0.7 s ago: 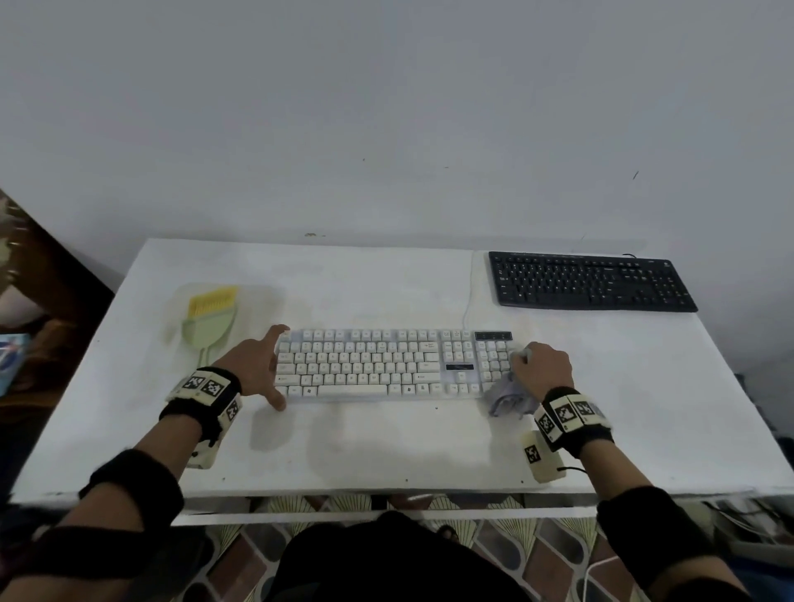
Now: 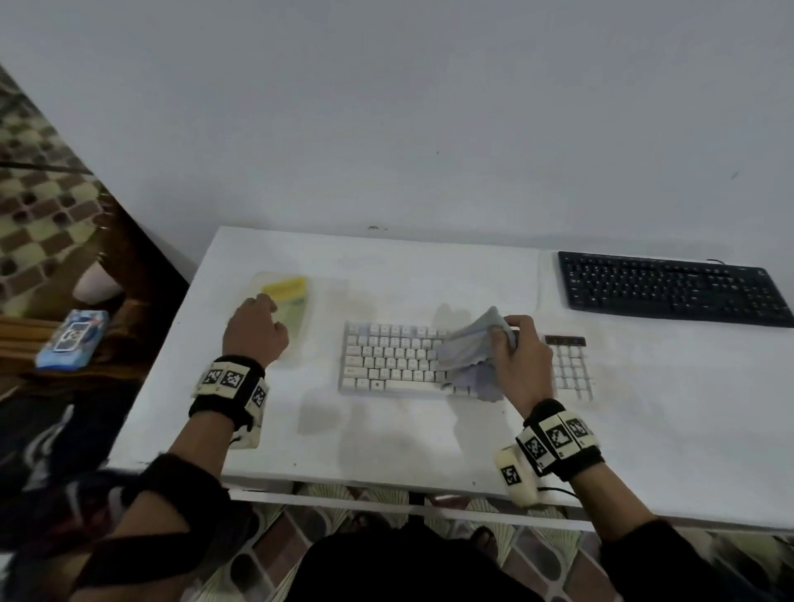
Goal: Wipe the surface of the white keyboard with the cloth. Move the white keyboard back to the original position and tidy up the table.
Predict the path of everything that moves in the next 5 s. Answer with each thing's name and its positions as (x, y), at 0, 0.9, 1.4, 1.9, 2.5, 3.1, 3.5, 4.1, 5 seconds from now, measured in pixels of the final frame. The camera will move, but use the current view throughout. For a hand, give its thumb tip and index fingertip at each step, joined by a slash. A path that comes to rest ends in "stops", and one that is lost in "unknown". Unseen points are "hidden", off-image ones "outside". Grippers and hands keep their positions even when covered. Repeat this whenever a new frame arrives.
white keyboard: (465, 364) (465, 364) (465, 364) (465, 364) (465, 364) (465, 364) (458, 360) (454, 320) (454, 257)
gray cloth: (474, 354) (276, 281) (255, 329) (265, 337) (284, 346) (284, 346) (284, 346) (284, 346) hidden
green dustpan and yellow brush set: (284, 308) (221, 270) (231, 284) (268, 295) (286, 319) (282, 311) (275, 313) stops
left hand: (277, 329)/(267, 312) (210, 310)/(219, 316) (219, 326)/(231, 326) (245, 330)/(247, 309) (282, 352)/(273, 330) (295, 353)/(281, 336) (358, 354)/(346, 336) (359, 309)/(344, 302) (361, 263)/(353, 256)
right hand: (496, 326)/(500, 325) (314, 272)/(310, 258) (275, 310)/(280, 305) (292, 302)/(310, 300) (313, 327)/(316, 303) (446, 317)/(435, 306) (548, 348)/(558, 335) (543, 316)/(562, 300) (526, 269)/(538, 260)

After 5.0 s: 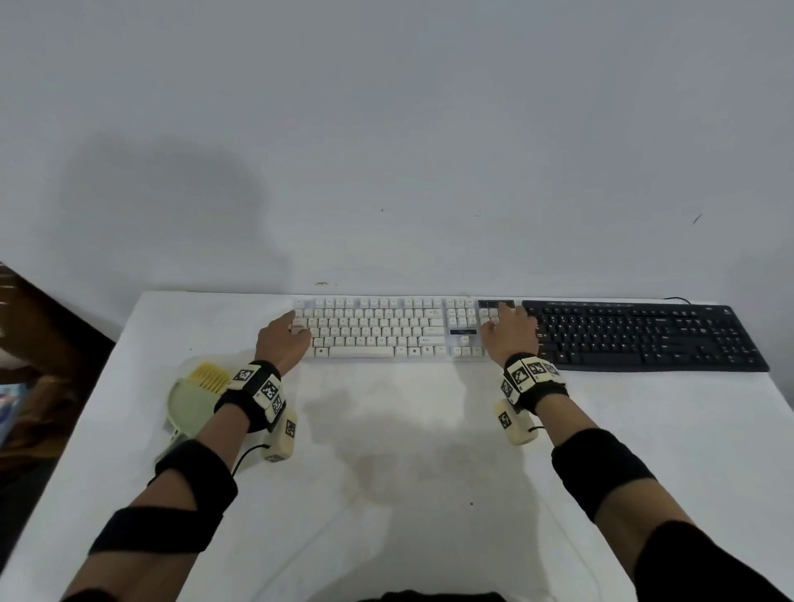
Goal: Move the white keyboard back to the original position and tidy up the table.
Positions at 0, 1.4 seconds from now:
white keyboard: (407, 328) (389, 345)
green dustpan and yellow brush set: (196, 401) (198, 382)
left hand: (305, 334)/(298, 322) (161, 462)/(155, 431)
right hand: (489, 326)/(502, 313) (203, 451)/(211, 435)

